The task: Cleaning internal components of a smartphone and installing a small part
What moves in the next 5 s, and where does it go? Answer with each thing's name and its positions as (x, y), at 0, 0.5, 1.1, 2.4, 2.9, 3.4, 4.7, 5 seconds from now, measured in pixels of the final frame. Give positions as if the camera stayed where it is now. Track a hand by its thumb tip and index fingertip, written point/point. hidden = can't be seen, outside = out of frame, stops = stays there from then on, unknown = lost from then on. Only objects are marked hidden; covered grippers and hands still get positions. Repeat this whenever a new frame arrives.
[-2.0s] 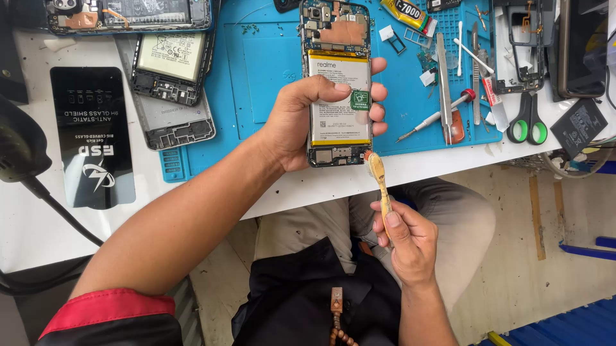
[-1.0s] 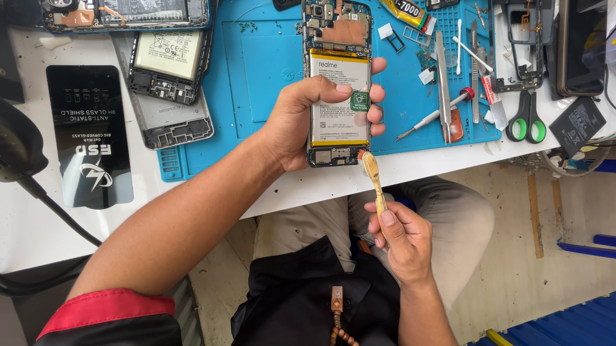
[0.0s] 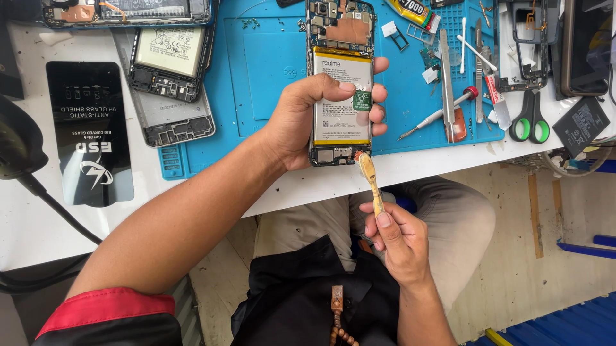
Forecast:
opened Realme smartphone: (342, 83) (342, 81) (342, 83) (335, 80) (340, 79) (336, 81) (401, 112) (410, 116)
yellow toothbrush: (376, 194) (347, 199) (342, 201) (358, 191) (338, 204) (382, 188) (456, 167) (435, 163)
left hand: (347, 92)/(388, 63) (347, 92)/(388, 64) (345, 88)/(387, 65) (336, 76)/(381, 54) (342, 80)/(388, 57) (338, 78)/(384, 52) (406, 117)/(444, 106) (412, 123)/(434, 118)
right hand: (382, 216)/(362, 208) (351, 221)/(331, 218) (350, 223)/(331, 213) (362, 217)/(347, 202) (348, 229)/(333, 211) (386, 214)/(365, 205) (415, 206)/(418, 186) (419, 200)/(410, 185)

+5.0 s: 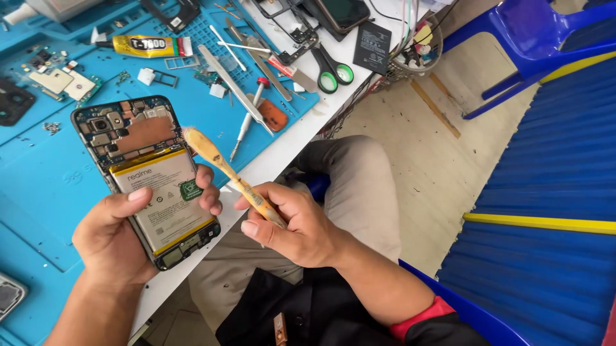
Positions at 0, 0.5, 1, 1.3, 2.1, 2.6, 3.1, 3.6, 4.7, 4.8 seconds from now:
opened Realme smartphone: (149, 181) (87, 188) (113, 177) (116, 180) (149, 189) (152, 191) (159, 190) (144, 189) (164, 189) (166, 190)
yellow toothbrush: (239, 183) (246, 144) (256, 56) (249, 59) (205, 79) stops
left hand: (141, 194)/(190, 157) (71, 205)/(132, 140) (98, 191)/(154, 134) (114, 208)/(164, 139) (142, 224)/(206, 163) (146, 232)/(207, 160) (154, 230)/(210, 169) (130, 202)/(189, 173) (153, 210)/(209, 168) (157, 214)/(213, 174)
right hand: (246, 224)/(237, 211) (261, 183)/(257, 157) (280, 87)/(281, 70) (276, 85)/(275, 68) (201, 146)/(187, 133) (197, 150)/(178, 141) (198, 160)/(185, 153) (185, 157)/(177, 149) (203, 167)/(200, 156) (203, 167)/(203, 161)

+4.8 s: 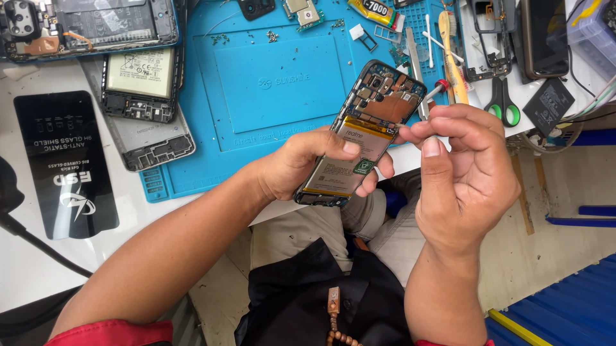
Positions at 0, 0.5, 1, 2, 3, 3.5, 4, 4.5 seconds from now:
opened Realme smartphone: (361, 136) (365, 143) (362, 143) (367, 154) (365, 152) (370, 160) (371, 163) (379, 149)
left hand: (353, 151)/(397, 143) (354, 165)/(406, 150) (356, 172)/(398, 154) (358, 170)/(402, 165) (355, 167)/(401, 166) (359, 180)/(388, 205) (360, 193)/(389, 202) (361, 168)/(394, 90)
right hand: (436, 134)/(433, 128) (445, 145)/(444, 137) (439, 148)/(425, 133) (444, 151)/(438, 143) (410, 151)/(436, 138) (432, 149)/(462, 136) (436, 142)/(449, 137) (434, 170)/(428, 135)

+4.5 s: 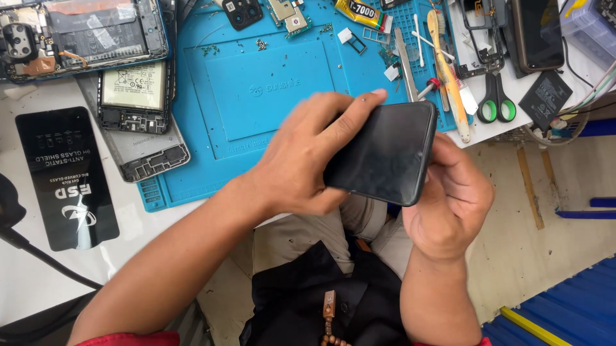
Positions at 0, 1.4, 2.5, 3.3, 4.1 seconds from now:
opened Realme smartphone: (371, 152) (363, 153) (382, 196) (359, 169) (353, 168)
left hand: (354, 171)/(380, 95) (361, 131)/(393, 113) (361, 204)/(404, 148) (360, 208)/(387, 194) (348, 196)/(373, 202)
right hand: (425, 171)/(419, 136) (428, 176)/(421, 159) (425, 199)/(435, 180) (416, 133)/(423, 120) (396, 115)/(400, 109)

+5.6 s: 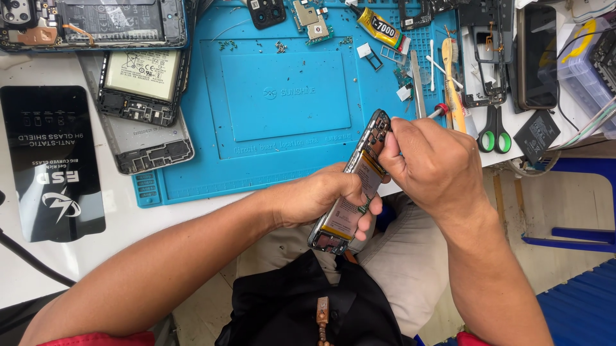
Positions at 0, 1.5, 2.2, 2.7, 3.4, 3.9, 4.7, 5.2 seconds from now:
left hand: (359, 199)/(376, 211) (359, 202)/(372, 213) (359, 200)/(371, 208) (361, 203)/(384, 198) (358, 204)/(369, 216) (362, 212)/(372, 219) stops
right hand: (397, 132)/(395, 122) (400, 135)/(405, 146) (398, 134)/(405, 143) (411, 136)/(406, 138) (398, 140)/(397, 142) (395, 141)/(392, 147) stops

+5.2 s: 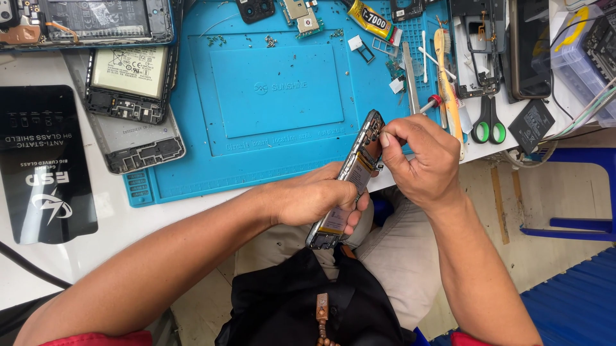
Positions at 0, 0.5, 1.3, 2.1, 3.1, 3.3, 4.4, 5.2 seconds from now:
small black camera module: hidden hidden hidden hidden hidden hidden (396, 131) (472, 177)
left hand: (352, 206)/(364, 212) (351, 206)/(363, 211) (353, 203)/(363, 208) (355, 203)/(367, 208) (355, 201)/(365, 209) (355, 201)/(365, 209) (356, 202)/(367, 211) (341, 192)/(383, 187)
right hand: (385, 129)/(383, 136) (383, 130)/(381, 140) (387, 132)/(384, 128) (396, 132)/(397, 135) (402, 126)/(399, 130) (404, 127)/(398, 133) (412, 127)/(404, 134) (482, 180)/(475, 176)

